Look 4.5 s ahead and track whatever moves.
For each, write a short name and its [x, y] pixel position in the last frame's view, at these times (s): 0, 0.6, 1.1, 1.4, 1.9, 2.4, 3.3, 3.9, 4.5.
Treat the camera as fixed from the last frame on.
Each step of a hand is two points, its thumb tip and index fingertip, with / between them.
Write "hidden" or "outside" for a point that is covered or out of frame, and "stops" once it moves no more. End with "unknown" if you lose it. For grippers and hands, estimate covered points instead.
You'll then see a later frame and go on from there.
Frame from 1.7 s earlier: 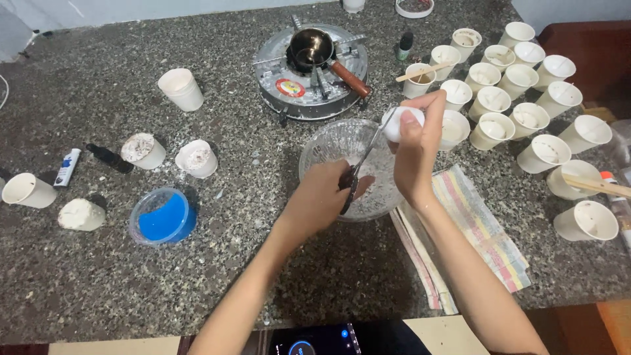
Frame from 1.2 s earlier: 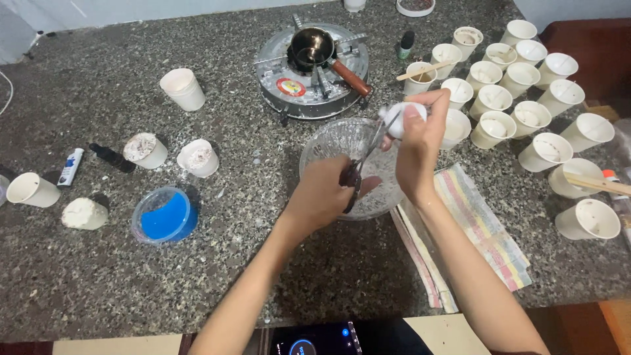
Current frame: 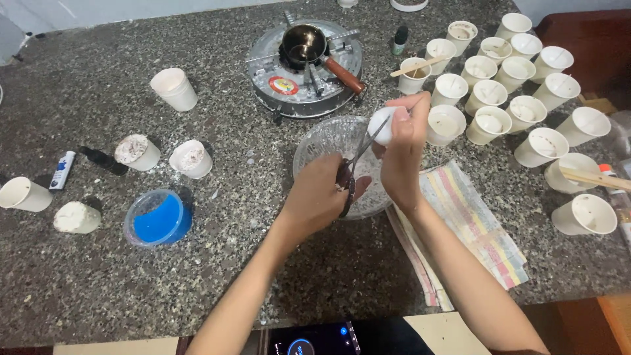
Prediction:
white wax candle: [386, 126] [395, 125] [389, 126] [383, 130] [394, 124] [388, 113] [395, 118] [394, 129] [387, 128]
left hand: [363, 174]/[345, 183] [354, 179]/[344, 189] [349, 190]/[343, 175] [344, 186]/[336, 173] [341, 183]/[335, 173] [362, 174]/[350, 167] [371, 174]/[348, 174] [347, 184]/[340, 180] [348, 186]/[344, 173]
right hand: [406, 108]/[393, 106] [404, 113]/[406, 103] [413, 102]/[394, 104] [395, 106]/[379, 115] [408, 97]/[387, 111] [398, 93]/[368, 122] [413, 88]/[398, 100] [394, 118]/[393, 112] [394, 101]/[386, 114]

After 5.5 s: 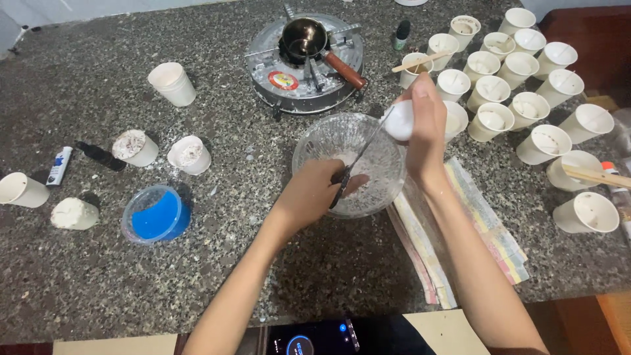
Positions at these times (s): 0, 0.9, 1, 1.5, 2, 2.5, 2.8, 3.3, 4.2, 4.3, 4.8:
white wax candle: [399, 121] [388, 116] [389, 117] [398, 115] [395, 114] [391, 121] [390, 122] [393, 120] [391, 121] [386, 123] [395, 123]
left hand: [343, 184]/[344, 189] [361, 175]/[343, 175] [356, 181]/[344, 176] [350, 181]/[341, 180] [347, 179]/[341, 177] [351, 179]/[337, 169] [345, 184]/[333, 174] [351, 177]/[336, 169] [345, 183]/[334, 177] [341, 181]/[331, 173] [341, 178]/[333, 176]
right hand: [419, 85]/[399, 101] [412, 89]/[402, 91] [413, 92]/[403, 92] [419, 90]/[407, 89] [420, 92]/[412, 93] [404, 94]/[385, 108] [394, 98]/[383, 113] [392, 96]/[385, 120] [388, 103]/[389, 130] [382, 105]/[383, 130] [391, 102]/[387, 123]

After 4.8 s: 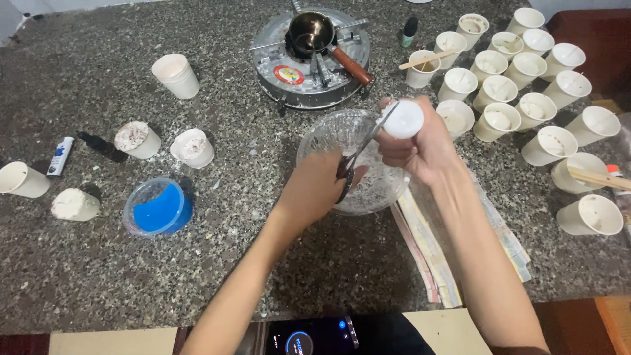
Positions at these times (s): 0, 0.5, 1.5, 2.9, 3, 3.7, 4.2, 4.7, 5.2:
white wax candle: [402, 119] [390, 122] [391, 110] [401, 114] [397, 117] [400, 115] [405, 104] [414, 109] [399, 120]
left hand: [346, 174]/[338, 172] [350, 178]/[341, 168] [358, 163]/[338, 175] [372, 174]/[346, 176] [356, 180]/[343, 172] [352, 175]/[344, 170] [369, 170]/[362, 162] [374, 170]/[353, 159] [361, 178]/[356, 172]
right hand: [399, 98]/[395, 119] [405, 100]/[391, 105] [413, 86]/[388, 99] [417, 87]/[388, 107] [415, 91]/[387, 106] [417, 85]/[388, 106] [428, 76]/[399, 129] [446, 84]/[420, 88] [419, 100]/[405, 96]

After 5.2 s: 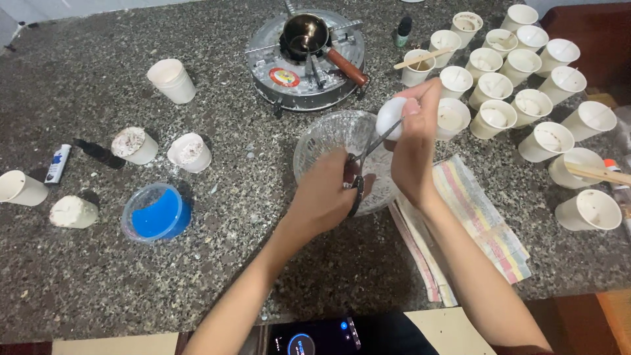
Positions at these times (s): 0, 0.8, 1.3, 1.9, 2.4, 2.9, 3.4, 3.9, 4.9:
white wax candle: [393, 119] [398, 113] [401, 116] [400, 114] [400, 115] [406, 110] [393, 112] [392, 119] [387, 118]
left hand: [358, 178]/[353, 172] [385, 182]/[351, 184] [353, 183]/[350, 183] [369, 180]/[354, 179] [349, 184]/[342, 181] [358, 176]/[345, 178] [352, 178]/[341, 168] [354, 181]/[342, 167] [373, 172]/[345, 175]
right hand: [413, 99]/[399, 96] [423, 94]/[411, 88] [423, 102]/[411, 97] [431, 93]/[412, 92] [423, 92]/[401, 99] [429, 82]/[399, 93] [426, 81]/[376, 101] [410, 91]/[379, 109] [404, 89]/[379, 106]

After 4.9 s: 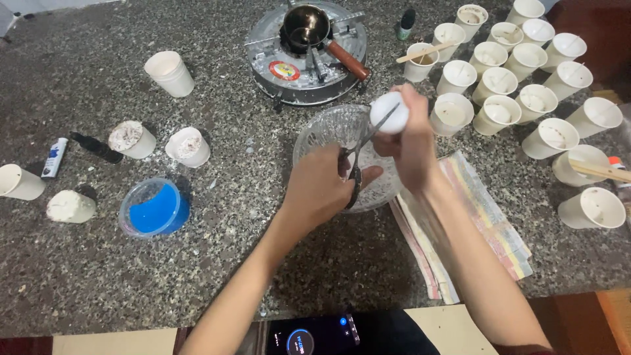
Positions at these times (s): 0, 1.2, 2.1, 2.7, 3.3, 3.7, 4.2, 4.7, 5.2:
white wax candle: [389, 113] [391, 100] [403, 107] [395, 115] [415, 105] [416, 103] [403, 110] [410, 106] [399, 111]
left hand: [375, 168]/[346, 171] [376, 166]/[345, 168] [357, 177]/[348, 164] [362, 181]/[353, 174] [355, 178]/[349, 178] [364, 176]/[355, 174] [356, 179]/[345, 170] [350, 179]/[340, 169] [356, 177]/[345, 170]
right hand: [408, 83]/[382, 101] [399, 91]/[390, 89] [426, 83]/[404, 82] [421, 90]/[402, 94] [437, 77]/[414, 84] [444, 77]/[409, 83] [416, 80]/[388, 97] [428, 76]/[397, 98] [417, 82]/[387, 106]

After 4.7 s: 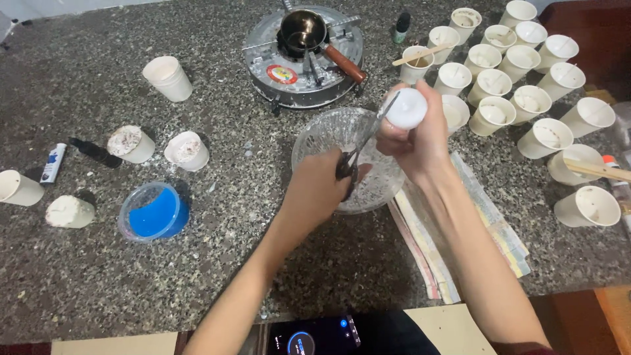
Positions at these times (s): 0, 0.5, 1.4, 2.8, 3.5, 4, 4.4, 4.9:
white wax candle: [405, 108] [395, 113] [394, 111] [391, 111] [390, 116] [390, 115] [390, 118] [403, 111]
left hand: [348, 181]/[337, 171] [354, 179]/[343, 172] [354, 171]/[343, 175] [359, 177]/[351, 173] [373, 166]/[353, 190] [359, 183]/[352, 178] [374, 176]/[354, 187] [354, 174]/[346, 180]
right hand: [423, 79]/[393, 100] [412, 84]/[383, 108] [410, 83]/[384, 97] [417, 86]/[386, 94] [400, 103]/[395, 93] [421, 87]/[388, 96] [417, 97]/[394, 96] [435, 82]/[408, 86]

